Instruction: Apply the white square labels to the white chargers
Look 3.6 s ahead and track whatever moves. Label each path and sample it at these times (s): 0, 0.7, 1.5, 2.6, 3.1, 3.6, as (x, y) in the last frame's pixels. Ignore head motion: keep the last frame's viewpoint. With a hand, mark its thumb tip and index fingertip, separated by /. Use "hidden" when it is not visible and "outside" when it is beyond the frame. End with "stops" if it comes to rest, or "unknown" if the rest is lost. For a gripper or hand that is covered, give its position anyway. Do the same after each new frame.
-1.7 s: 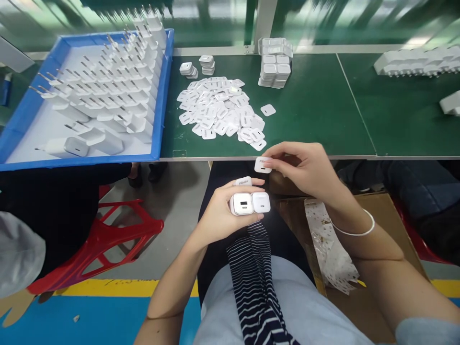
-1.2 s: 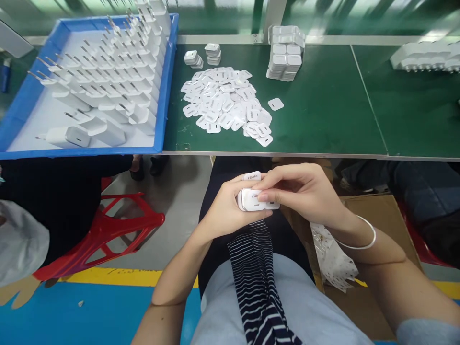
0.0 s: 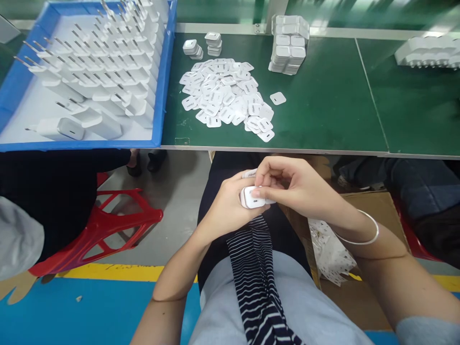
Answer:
pair of white chargers: (254, 197) (260, 202) (241, 208) hidden hidden hidden
pair of white chargers: outside outside outside outside outside (328, 126)
small stack of white labels: (249, 174) (249, 179) (230, 181) hidden hidden hidden
white square label: (254, 196) (251, 202) (228, 206) hidden hidden hidden
left hand: (272, 203)/(271, 197) (277, 215)/(273, 193) (259, 219)/(260, 192) unknown
right hand: (250, 196)/(261, 190) (256, 197)/(265, 186) (275, 156)/(275, 156) (291, 169)/(286, 170) outside (308, 141)/(350, 102)

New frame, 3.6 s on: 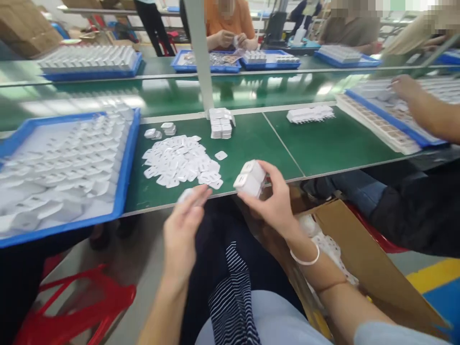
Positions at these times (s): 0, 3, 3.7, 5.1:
pair of white chargers: (249, 179) (154, 273) (195, 262) (203, 249)
small stack of white labels: hidden (157, 238) (198, 230) (203, 222)
white square label: hidden hidden (205, 225) (219, 241)
right hand: (244, 190)/(258, 162) (201, 212)/(199, 208) (205, 223)/(206, 222) (215, 241)/(216, 235)

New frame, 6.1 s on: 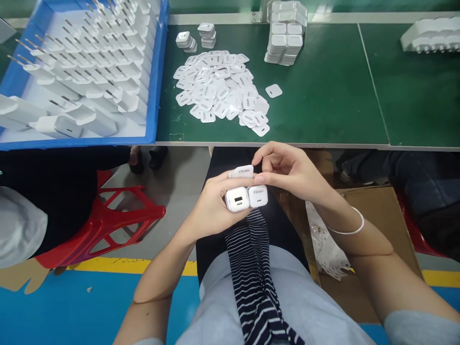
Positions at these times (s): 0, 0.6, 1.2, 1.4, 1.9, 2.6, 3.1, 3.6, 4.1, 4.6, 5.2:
pair of white chargers: (247, 197) (246, 198) (251, 196) (251, 197) (252, 196) (255, 198) (255, 201) (254, 206) (247, 199) (227, 199) (203, 203)
small stack of white labels: (242, 172) (239, 174) (246, 172) (247, 172) (248, 172) (249, 176) (251, 178) (249, 183) (240, 177) (212, 173) (183, 182)
white square label: (258, 196) (257, 197) (264, 197) (265, 198) (265, 198) (266, 200) (266, 203) (265, 208) (258, 198) (239, 196) (216, 199)
white square label: hidden (252, 162) (248, 196) (246, 196) (247, 196) (250, 198) (249, 201) (245, 206) (237, 199) (212, 204) (189, 214)
left hand: (253, 204)/(265, 183) (257, 208)/(263, 184) (262, 207)/(268, 189) (263, 205)/(267, 191) (265, 206)/(268, 192) (261, 203)/(266, 199) (259, 206)/(271, 197) (262, 214)/(270, 200) (261, 213)/(266, 190) (248, 212)/(248, 182) (218, 200)/(222, 179)
right hand: (251, 183)/(255, 169) (255, 159)/(255, 159) (253, 196)/(244, 192) (252, 196)/(240, 192) (251, 194)/(242, 194) (255, 195)/(251, 182) (250, 198)/(248, 175) (246, 194)/(239, 174) (245, 203)/(230, 173) (248, 185)/(223, 165) (222, 191)/(203, 185)

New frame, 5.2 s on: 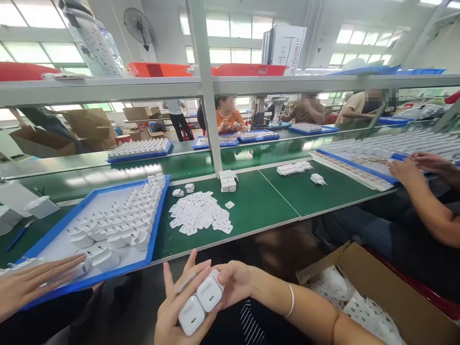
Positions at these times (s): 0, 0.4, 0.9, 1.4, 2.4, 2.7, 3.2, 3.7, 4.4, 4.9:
pair of white chargers: (201, 303) (181, 265) (112, 254) (120, 264) hidden hidden hidden hidden hidden hidden
pair of white chargers: hidden hidden hidden hidden (308, 174) (273, 176) (274, 165) (265, 174) (221, 253) (224, 282)
small stack of white labels: (187, 283) (135, 333) outside (168, 343) (220, 277) (228, 276) (217, 281) (223, 251) (210, 248) (215, 261)
left hand: (213, 297)/(211, 269) (172, 328)/(160, 310) outside/(199, 331) (188, 335)/(190, 320) (232, 280)/(234, 279) (241, 278)/(242, 278) (229, 283)/(232, 282) (229, 252)/(236, 247) (234, 250)/(226, 240) (241, 296)/(237, 273)
right hand: (215, 286)/(200, 289) (181, 294)/(173, 247) (128, 267)/(94, 252) (140, 267)/(94, 264) (307, 176)/(311, 172) (274, 177)/(276, 173) (275, 166)/(280, 163) (261, 179)/(268, 171) (232, 269)/(231, 242) (219, 260)/(215, 248)

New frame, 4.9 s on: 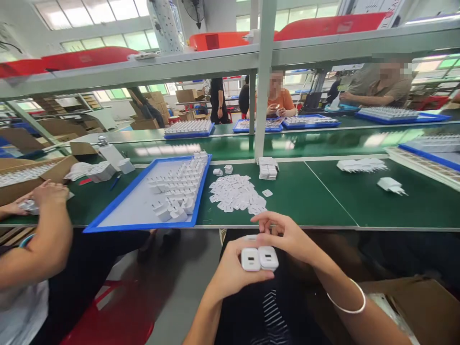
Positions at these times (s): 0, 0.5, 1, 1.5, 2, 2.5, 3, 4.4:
pair of white chargers: (259, 259) (263, 274) (258, 259) (259, 253) (257, 254) (257, 255) (256, 257) (263, 258)
small stack of white labels: (251, 238) (257, 250) (248, 239) (246, 232) (246, 233) (246, 234) (245, 236) (255, 235)
white square label: hidden (263, 252) (270, 225) (268, 247) (266, 248) (266, 250) (264, 251) hidden
left hand: (276, 277)/(272, 255) (282, 306)/(277, 270) (276, 275)/(270, 250) (273, 263)/(270, 238) (273, 264)/(270, 237) (272, 265)/(269, 238) (271, 263)/(268, 240) (282, 272)/(273, 255)
right hand: (256, 238)/(252, 226) (256, 248)/(255, 253) (269, 228)/(265, 223) (268, 248)/(263, 246) (265, 250)/(260, 245) (265, 252)/(263, 236) (263, 255)/(265, 233) (256, 254)/(262, 257)

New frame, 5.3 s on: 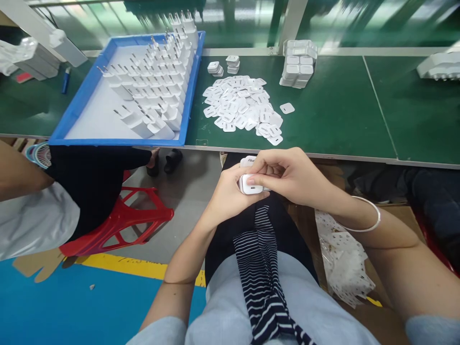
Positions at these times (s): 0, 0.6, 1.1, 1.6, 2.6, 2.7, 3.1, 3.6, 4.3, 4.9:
pair of white chargers: (254, 184) (251, 183) (253, 187) (248, 184) (91, 93) (108, 105) hidden hidden hidden hidden
pair of white chargers: outside outside outside outside outside outside outside outside (286, 174) (286, 214)
small stack of white labels: (248, 162) (247, 162) (245, 165) (237, 160) (170, 191) (179, 194) (187, 173) (239, 164) (274, 156) (278, 191)
white square label: (252, 184) (248, 183) (243, 188) (237, 187) hidden hidden hidden hidden hidden hidden
left hand: (268, 194)/(263, 187) (267, 192)/(267, 173) (270, 201)/(271, 175) (267, 198)/(267, 167) (179, 195)/(189, 185) (190, 196)/(200, 189) (200, 178)/(205, 171) (254, 174)/(252, 166) (315, 182)/(299, 156) (297, 227)/(303, 210)
right hand: (249, 181)/(254, 184) (245, 180)/(252, 161) (269, 160)/(266, 151) (266, 170)/(252, 158) (89, 112)/(68, 77) (79, 125)/(80, 105) unknown

